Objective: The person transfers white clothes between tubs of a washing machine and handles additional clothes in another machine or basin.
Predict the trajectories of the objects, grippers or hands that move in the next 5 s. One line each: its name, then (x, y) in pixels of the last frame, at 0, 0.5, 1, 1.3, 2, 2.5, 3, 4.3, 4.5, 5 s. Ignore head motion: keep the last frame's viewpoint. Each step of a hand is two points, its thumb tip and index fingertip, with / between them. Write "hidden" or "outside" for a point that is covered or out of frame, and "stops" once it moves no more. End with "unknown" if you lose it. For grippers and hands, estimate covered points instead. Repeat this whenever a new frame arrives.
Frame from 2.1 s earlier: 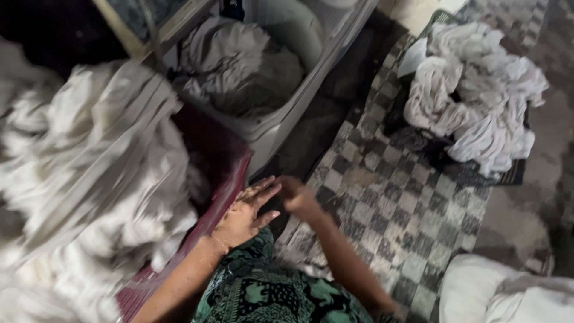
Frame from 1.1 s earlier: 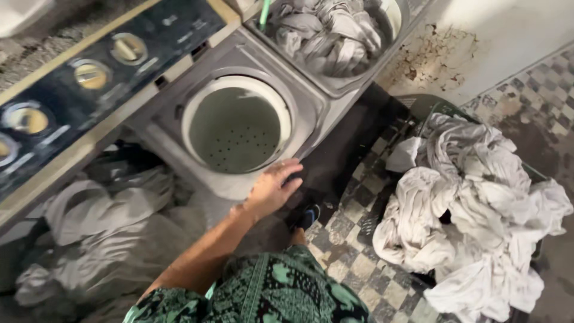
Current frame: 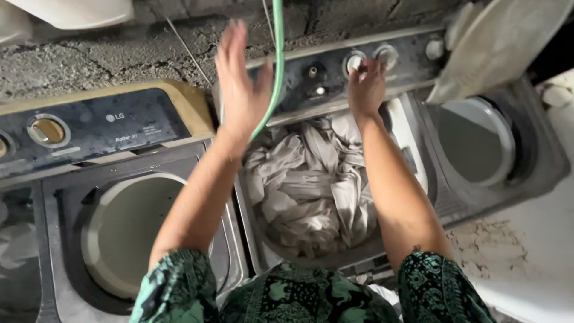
white wet garment: (348, 193) (348, 193) (348, 193) (335, 157) (335, 173) (337, 187) (358, 200) (320, 201) (303, 206) (303, 211)
white control knob: (386, 57) (387, 30) (296, 68) stops
right hand: (356, 70)/(365, 61) (359, 52)/(367, 37) (362, 134)/(371, 117) (320, 155)/(341, 121) (346, 193)/(358, 189) (345, 235)/(351, 176) (445, 168)/(465, 155) (337, 179)/(341, 178) (360, 180)/(370, 167) (380, 164)/(383, 135)

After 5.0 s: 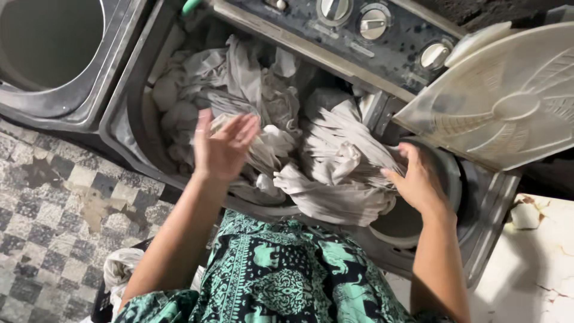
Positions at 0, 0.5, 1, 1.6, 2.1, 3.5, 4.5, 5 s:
white wet garment: (343, 170) (356, 169) (358, 183) (357, 157) (358, 156) (347, 158) (354, 161) (458, 161)
left hand: (210, 114)/(238, 113) (320, 132)/(322, 146) (342, 160)/(335, 172) (323, 143)/(322, 144) (298, 131)/(322, 149) (300, 140)/(327, 157) (320, 134)/(344, 142) (419, 157)/(422, 157)
right hand: (383, 169)/(401, 145) (316, 155)/(320, 144) (372, 188)/(373, 190) (413, 183)/(415, 170) (313, 145)/(327, 133) (311, 139)/(340, 103) (317, 144)/(318, 137) (467, 155)/(466, 151)

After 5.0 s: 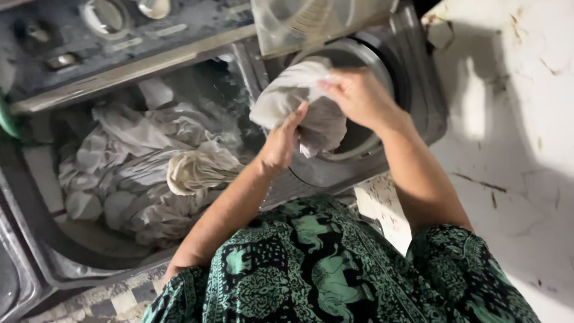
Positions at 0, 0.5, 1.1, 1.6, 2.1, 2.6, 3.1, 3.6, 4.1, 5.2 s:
white wet garment: (303, 106) (339, 113) (314, 119) (314, 119) (314, 119) (314, 119) (314, 119) hidden hidden hidden
large off-white wet sheet: (199, 169) (199, 169) (199, 169) (239, 164) (288, 155) (284, 137) (230, 179) (266, 126) (279, 118) (278, 147)
twisted white wet cloth: hidden hidden (158, 160) (168, 175) (74, 196) (69, 202) stops
left hand: (300, 112)/(309, 107) (242, 143)/(245, 134) (199, 189)/(175, 174) (232, 197)/(198, 167) (73, 201)/(68, 198) (274, 182)/(261, 164) (249, 192)/(249, 185) (293, 149)/(270, 140) (224, 172)/(206, 168) (346, 110)/(303, 47)
right hand: (323, 87)/(322, 83) (352, 80)/(355, 82) (256, 151)/(252, 126) (248, 167)/(249, 159) (298, 141)/(303, 129) (282, 125)/(294, 108) (238, 222)/(227, 175) (271, 139)/(280, 110) (305, 114)/(349, 98) (337, 116)/(350, 101)

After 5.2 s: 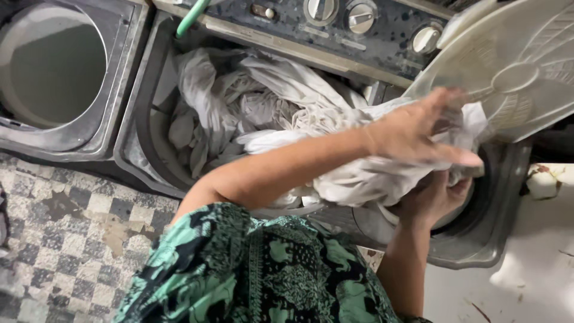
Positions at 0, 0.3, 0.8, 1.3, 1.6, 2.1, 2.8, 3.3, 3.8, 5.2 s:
large off-white wet sheet: (368, 157) (357, 151) (361, 148) (379, 160) (369, 157) (380, 165) (382, 147) (374, 147) (361, 156) (352, 140)
left hand: (472, 167)/(465, 89) (290, 132)/(281, 104) (282, 140)/(284, 143) (411, 118)/(414, 123) (342, 127)/(321, 117) (488, 121)/(507, 98) (290, 153)/(281, 158) (227, 138)/(201, 108) (313, 117)/(295, 97) (250, 88)/(240, 74)
right hand: (439, 165)/(454, 159) (453, 181)/(474, 179) (313, 178)/(333, 157) (402, 170)/(422, 180) (418, 165)/(420, 170) (398, 159)/(467, 135) (319, 137)/(332, 110) (351, 130)/(359, 139) (441, 123)/(468, 109) (469, 173)/(478, 151)

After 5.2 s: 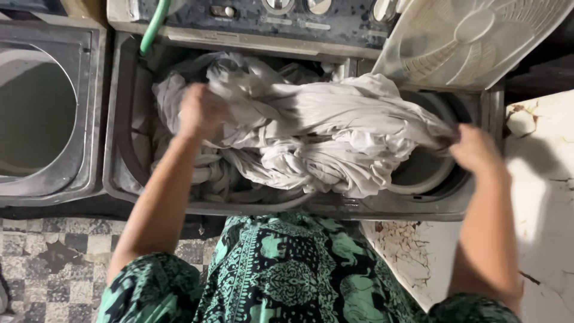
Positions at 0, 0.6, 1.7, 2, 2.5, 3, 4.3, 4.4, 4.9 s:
large off-white wet sheet: (336, 135) (352, 138) (356, 143) (356, 145) (358, 143) (360, 157) (352, 138) (352, 140) (361, 138)
left hand: (226, 101)/(214, 88) (277, 147)/(269, 139) (293, 112)/(282, 114) (308, 149)/(293, 148) (406, 126)/(418, 126) (332, 101)/(331, 106) (452, 196)/(431, 186) (408, 217)/(373, 213) (285, 107)/(268, 103)
right hand: (456, 148)/(461, 125) (300, 169)/(295, 160) (418, 166)/(451, 152) (347, 154)/(369, 117) (418, 129)/(426, 123) (418, 176)/(425, 164) (450, 152)/(443, 148) (440, 145)/(432, 143) (287, 137)/(303, 94)

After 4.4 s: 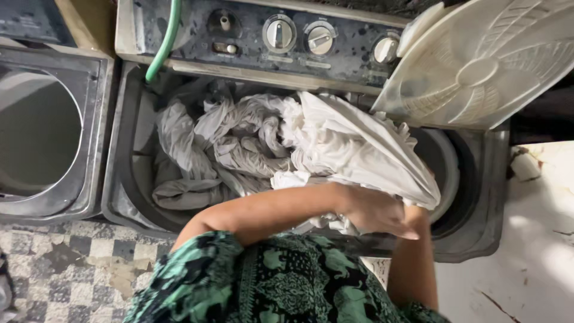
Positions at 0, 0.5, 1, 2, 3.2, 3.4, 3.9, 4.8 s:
large off-white wet sheet: (354, 154) (363, 152) (344, 164) (349, 149) (357, 158) (356, 151) (348, 157) (381, 155)
left hand: (410, 234)/(375, 229) (289, 120)/(272, 116) (231, 177)/(228, 164) (291, 116)/(280, 79) (449, 140)/(452, 137) (514, 252)/(499, 242) (281, 115)/(279, 110) (329, 146)/(333, 154)
right hand: (442, 160)/(434, 158) (289, 151)/(306, 110) (318, 150)/(317, 149) (411, 166)/(416, 156) (467, 156)/(470, 147) (455, 163)/(458, 154) (435, 159)/(446, 147) (361, 150)/(353, 148)

